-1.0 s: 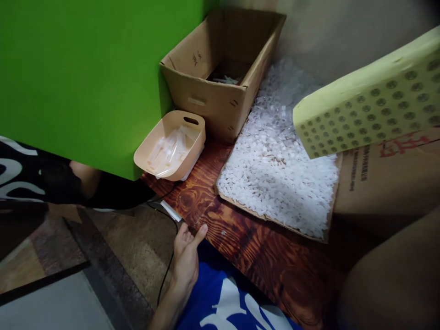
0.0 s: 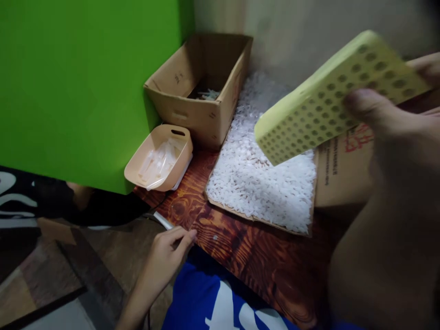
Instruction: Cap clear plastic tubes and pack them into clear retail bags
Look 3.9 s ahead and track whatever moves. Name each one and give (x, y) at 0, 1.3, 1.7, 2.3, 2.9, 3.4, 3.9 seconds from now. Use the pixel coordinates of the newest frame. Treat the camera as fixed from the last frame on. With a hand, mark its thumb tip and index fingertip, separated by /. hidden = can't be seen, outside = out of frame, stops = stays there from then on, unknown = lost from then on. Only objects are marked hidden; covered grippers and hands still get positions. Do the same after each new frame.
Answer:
yellow sticker sheet: (333, 101) (374, 105) (361, 110) (353, 112) (362, 112) (388, 102) (390, 103)
peach plastic basket of tubes: (159, 159) (159, 159) (161, 160) (165, 163) (168, 167) (179, 172) (177, 177)
left hand: (195, 233)/(196, 249) (169, 201)/(153, 205) unknown
right hand: (346, 94)/(360, 83) (396, 71)/(396, 88) (382, 75)/(386, 92) (369, 79)/(371, 94) (381, 75)/(386, 91) (414, 64)/(409, 87) (416, 66)/(414, 84)

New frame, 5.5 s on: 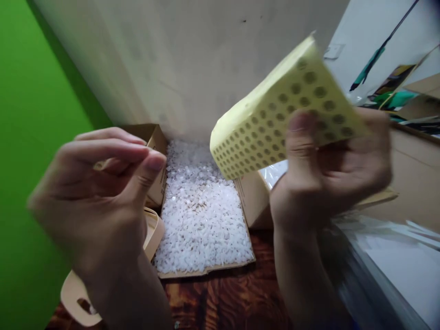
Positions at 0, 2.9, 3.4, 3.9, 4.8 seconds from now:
yellow sticker sheet: (282, 115) (212, 158) (222, 150) (215, 142) (193, 172)
right hand: (300, 116)/(306, 127) (209, 156)/(204, 161) (233, 143)/(227, 131) (223, 153)/(224, 128) (205, 152)/(206, 152)

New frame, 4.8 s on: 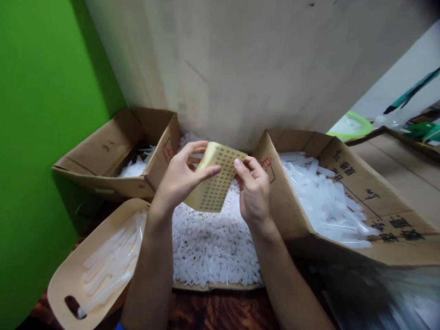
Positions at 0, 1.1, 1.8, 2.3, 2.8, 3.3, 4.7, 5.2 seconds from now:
yellow sticker sheet: (214, 179) (230, 178) (238, 175) (228, 168) (225, 176) (235, 174) (216, 184) (199, 216)
left hand: (221, 167)/(210, 146) (231, 162)/(234, 166) (229, 158)/(235, 162) (227, 157)/(226, 162) (226, 159)/(230, 162) (227, 161)/(228, 165) (222, 162)/(224, 163) (215, 156)/(211, 154)
right hand: (235, 160)/(233, 158) (234, 165)/(228, 165) (236, 164)/(228, 160) (236, 163)/(229, 160) (232, 165)/(224, 163) (231, 164)/(227, 163) (228, 163)/(224, 164) (305, 168)/(286, 163)

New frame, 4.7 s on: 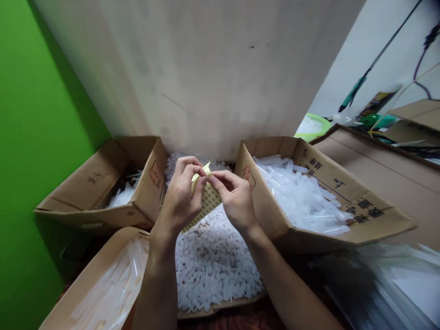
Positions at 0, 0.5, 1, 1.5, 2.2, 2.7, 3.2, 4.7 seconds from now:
yellow sticker sheet: (205, 197) (195, 233) stops
clear plastic tube: hidden hidden hidden (241, 162) (210, 178) (212, 180) (209, 180) (237, 187)
left hand: (203, 177)/(205, 177) (193, 173)/(190, 171) (179, 175)/(176, 174) (180, 173)/(187, 174) (208, 173)/(208, 180) (213, 174)/(207, 181) (210, 174)/(209, 171) (217, 206)/(220, 205)
right hand: (209, 177)/(206, 178) (263, 173)/(249, 170) (270, 202)/(275, 210) (238, 173)/(246, 150) (217, 184)/(207, 180) (217, 184)/(207, 180) (215, 184)/(205, 178) (241, 181)/(238, 180)

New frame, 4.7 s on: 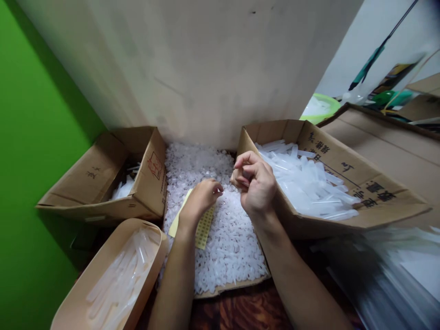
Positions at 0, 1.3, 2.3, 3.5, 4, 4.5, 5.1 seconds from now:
clear plastic tube: (239, 176) (248, 166) (252, 181) (255, 185) (242, 172) (218, 174) (198, 181)
small white plastic cap: (220, 191) (226, 171) (236, 181) (242, 184) hidden hidden hidden
left hand: (219, 195)/(223, 194) (227, 174)/(218, 168) (239, 185)/(234, 180) (256, 201)/(239, 168) (251, 181)/(235, 168) (214, 165)/(186, 140) (130, 147)/(188, 126)
right hand: (243, 170)/(239, 168) (276, 149)/(263, 174) (286, 138)/(282, 186) (297, 136)/(294, 189) (276, 132)/(245, 162) (206, 177)/(212, 170) (203, 187)/(207, 190)

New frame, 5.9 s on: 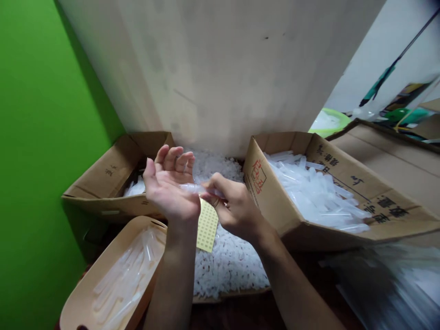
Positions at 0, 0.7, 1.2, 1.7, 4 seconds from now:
clear plastic tube: (197, 190) (203, 185) (207, 187) (213, 187) (229, 176)
left hand: (146, 157)/(167, 150) (154, 150)/(171, 158) (166, 158)/(181, 159) (157, 148)/(193, 154) outside
right hand: (205, 196)/(211, 201) (205, 189)/(209, 195) (207, 192)/(215, 198) (211, 189)/(221, 192) (210, 179)/(228, 190)

